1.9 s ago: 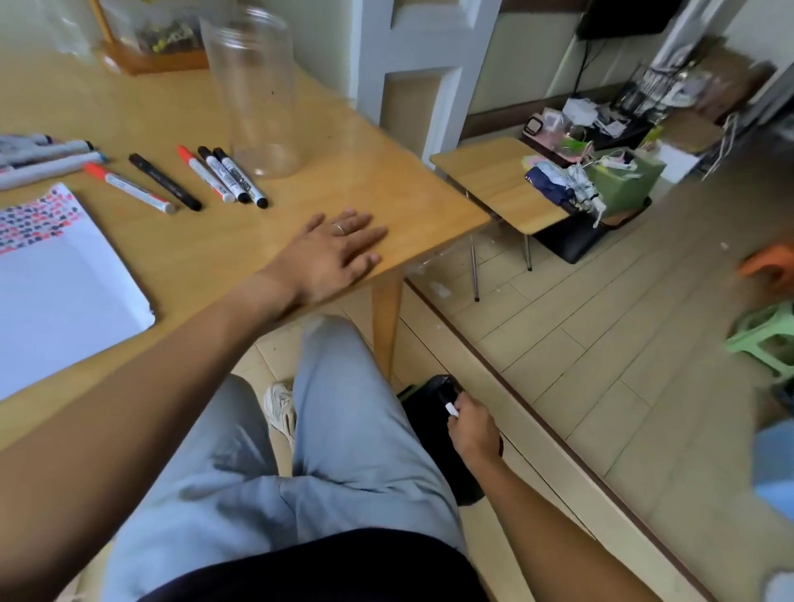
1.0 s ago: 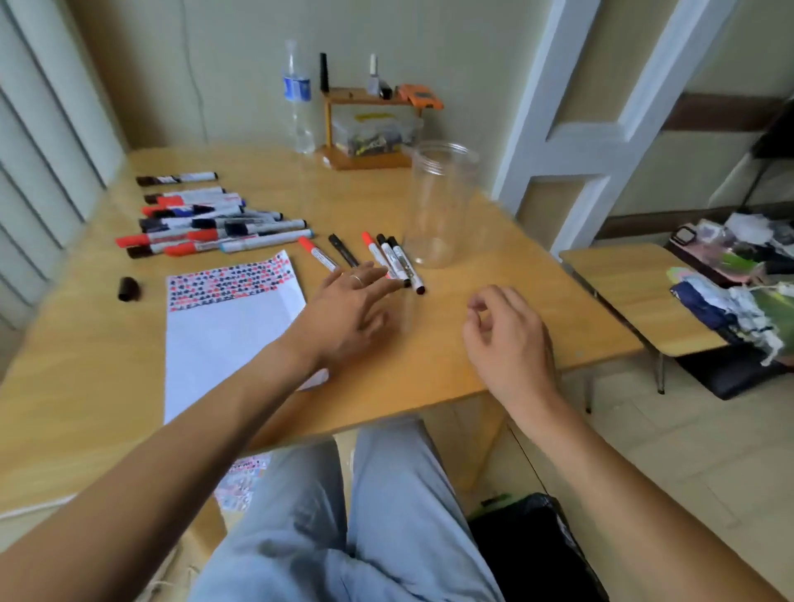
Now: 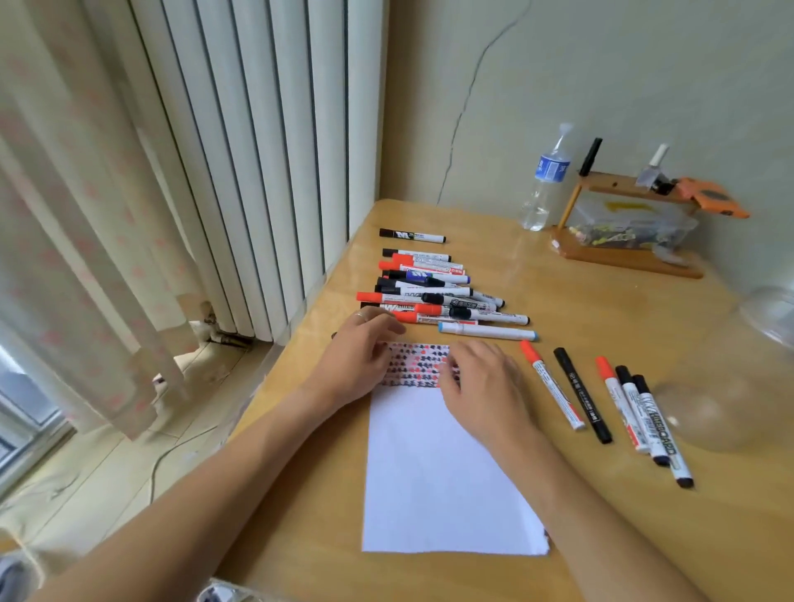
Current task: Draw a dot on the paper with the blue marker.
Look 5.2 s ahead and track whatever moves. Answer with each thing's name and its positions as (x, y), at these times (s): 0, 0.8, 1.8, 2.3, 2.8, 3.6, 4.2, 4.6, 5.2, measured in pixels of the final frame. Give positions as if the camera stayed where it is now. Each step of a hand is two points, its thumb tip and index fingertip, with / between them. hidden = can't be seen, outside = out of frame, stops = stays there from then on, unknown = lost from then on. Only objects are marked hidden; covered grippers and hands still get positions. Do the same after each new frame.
white marker with blue end: (488, 331) (470, 336) (450, 372) (444, 368) (437, 376) (494, 347) (500, 340) (529, 358) (538, 351)
left hand: (376, 347)/(397, 333) (398, 337)/(405, 333) (427, 364)/(417, 369) (427, 362)/(420, 363) (429, 362)/(413, 377) (422, 359)/(414, 361) (437, 388)/(444, 357) (433, 385)/(448, 363) (429, 390)/(441, 364)
right hand: (450, 363)/(455, 368) (480, 345)/(474, 333) (438, 375)/(469, 368) (449, 374)/(449, 360) (429, 375)/(444, 381) (486, 344)/(492, 347) (483, 347)/(478, 328) (485, 351)/(485, 354) (496, 359)/(508, 375)

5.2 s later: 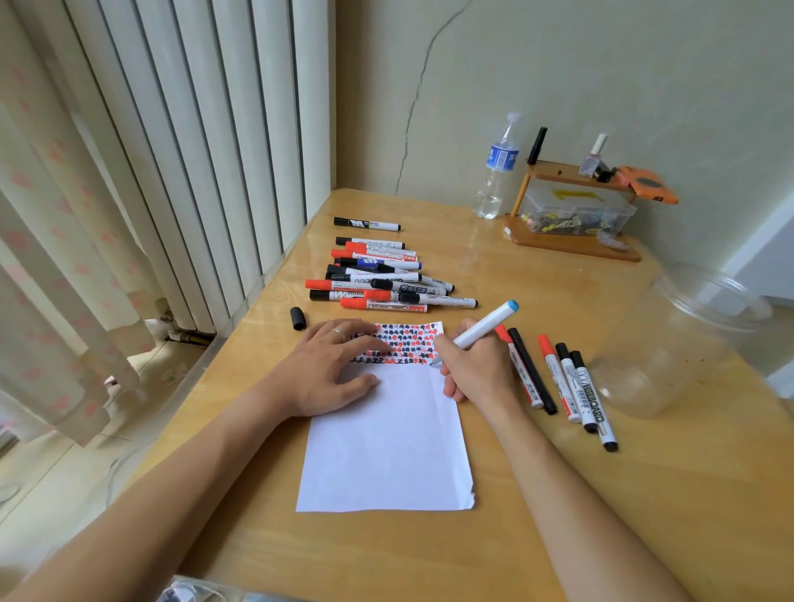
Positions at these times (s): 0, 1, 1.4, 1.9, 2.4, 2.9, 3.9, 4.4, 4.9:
white marker with blue end: (479, 330) (477, 331) (476, 332) (476, 330) (484, 329) (437, 350) (398, 351) (397, 356) (395, 359)
left hand: (374, 372)/(389, 347) (382, 376)/(389, 348) (381, 376)/(389, 347) (360, 366)/(379, 334) (356, 341)/(358, 333) (370, 358)/(376, 345) (359, 346)/(366, 335) (363, 352)/(367, 342) (363, 354)/(362, 354)
right hand: (441, 340)/(452, 355) (438, 339)/(448, 352) (435, 337)/(447, 352) (438, 337)/(447, 351) (432, 324)/(449, 340) (395, 342)/(401, 346) (408, 357)/(407, 346) (395, 364)/(396, 354) (394, 366)/(398, 358)

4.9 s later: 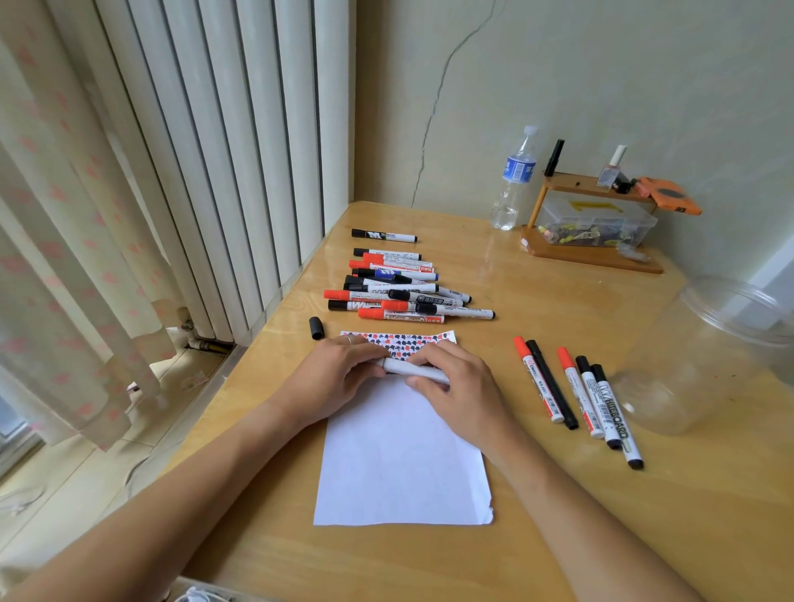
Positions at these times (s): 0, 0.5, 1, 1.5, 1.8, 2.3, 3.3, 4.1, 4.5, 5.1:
white marker with blue end: (412, 370) (412, 371) (409, 373) (410, 376) (410, 366) (437, 341) (395, 369) (436, 345) (452, 319) (495, 348)
left hand: (381, 364)/(379, 364) (384, 364)/(381, 364) (385, 366)/(389, 363) (384, 368)/(392, 361) (389, 362)/(394, 345) (394, 364)/(397, 347) (390, 357)/(375, 368) (387, 368)/(401, 354) (398, 376)/(408, 360) (393, 372)/(407, 360)
right hand: (412, 377)/(415, 368) (407, 378)/(413, 372) (405, 378)/(415, 371) (402, 379)/(414, 375) (407, 370)/(407, 364) (432, 338)/(430, 340) (387, 374)/(401, 376) (437, 347)/(430, 334) (438, 343)/(434, 322) (445, 345)/(456, 357)

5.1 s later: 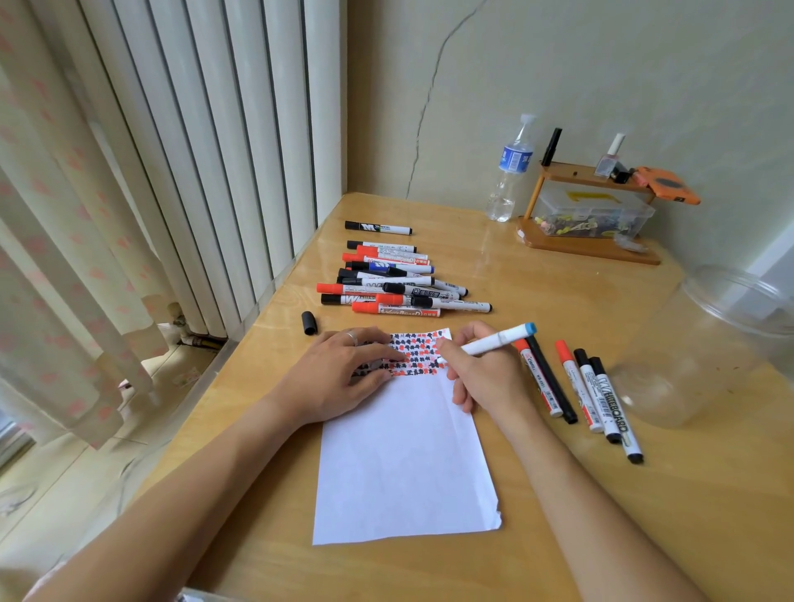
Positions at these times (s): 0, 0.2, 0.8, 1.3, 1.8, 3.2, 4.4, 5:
white marker with blue end: (493, 341) (493, 340) (490, 339) (492, 340) (490, 342) (411, 355) (408, 367) (406, 360)
left hand: (388, 368)/(402, 355) (387, 366)/(403, 353) (385, 368)/(403, 354) (363, 369)/(383, 344) (384, 358)/(385, 354) (368, 348)/(377, 337) (372, 363)/(386, 355) (375, 362)/(386, 323)
right hand: (441, 340)/(453, 351) (450, 346)/(459, 357) (449, 346)/(461, 359) (452, 343)/(461, 354) (433, 334)/(452, 352) (419, 360)/(407, 350) (401, 369)/(409, 363) (415, 366)/(423, 346)

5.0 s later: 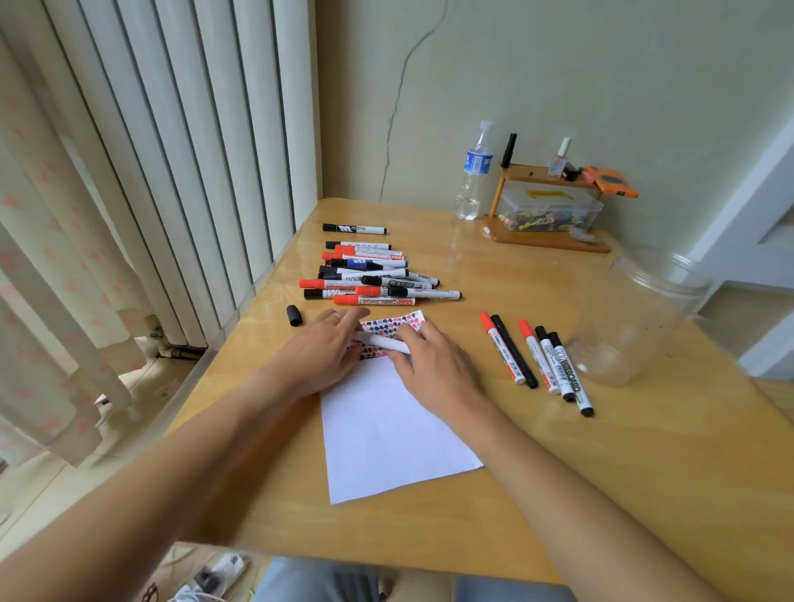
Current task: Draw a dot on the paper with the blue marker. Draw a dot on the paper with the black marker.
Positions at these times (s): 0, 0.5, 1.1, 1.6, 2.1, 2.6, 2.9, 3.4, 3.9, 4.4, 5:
white marker with blue end: (386, 343) (550, 454) outside outside hidden hidden hidden hidden hidden hidden hidden
white marker with black cap and end: (424, 293) (424, 293) (424, 293) (424, 293) (424, 293) (424, 293) (424, 293) (418, 293) (421, 303) (384, 327) (377, 332)
left hand: (358, 346)/(365, 310) (504, 435)/(523, 415) (673, 541)/(674, 487) (669, 532)/(670, 479) (666, 520)/(675, 476) (448, 397)/(461, 375) (372, 374)/(367, 334) (372, 339)/(376, 326) (368, 333)/(373, 313) (370, 330)/(370, 320) (364, 314)/(359, 329)
right hand: (393, 347)/(401, 330) (569, 485)/(581, 485) outside outside outside (531, 422)/(533, 435) (417, 362)/(415, 367) (427, 308)/(421, 291) (422, 313)/(418, 302) (384, 329)/(381, 324) (365, 332)/(376, 331)

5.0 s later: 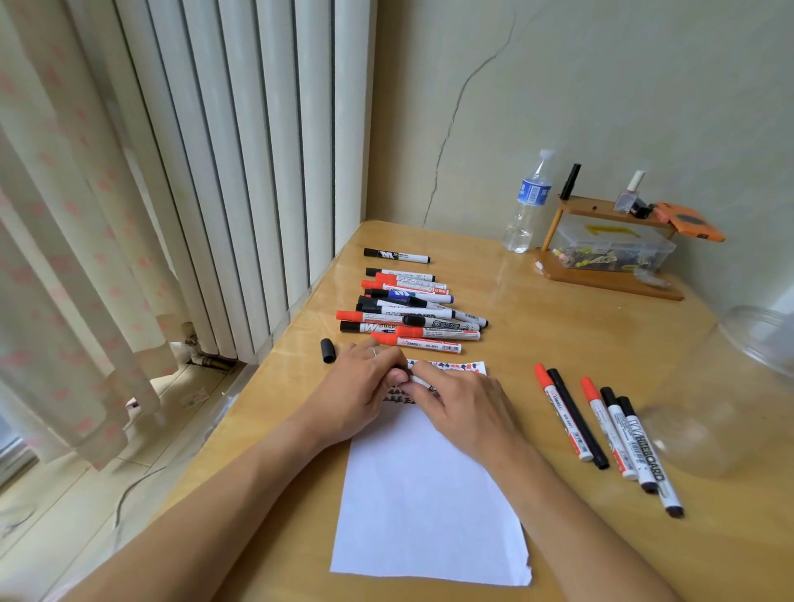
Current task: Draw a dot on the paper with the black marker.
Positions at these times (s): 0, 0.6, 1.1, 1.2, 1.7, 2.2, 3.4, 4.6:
white marker with black cap and end: (419, 381) (457, 371) (500, 359) (498, 357) (501, 389) (496, 376) stops
sheet of paper with dots: (424, 472) (424, 472) (403, 475) (403, 468) (397, 460) stops
left hand: (407, 362)/(398, 375) (407, 394)/(419, 374) (426, 409)/(430, 375) (434, 418)/(443, 376) (425, 410)/(434, 368) (432, 417)/(444, 370) (433, 415)/(443, 370) (384, 386)/(407, 355)
right hand: (406, 382)/(417, 380) (475, 355)/(454, 342) (471, 332)/(467, 343) (470, 338)/(465, 341) (455, 371)/(463, 372) (453, 381)/(467, 387) stops

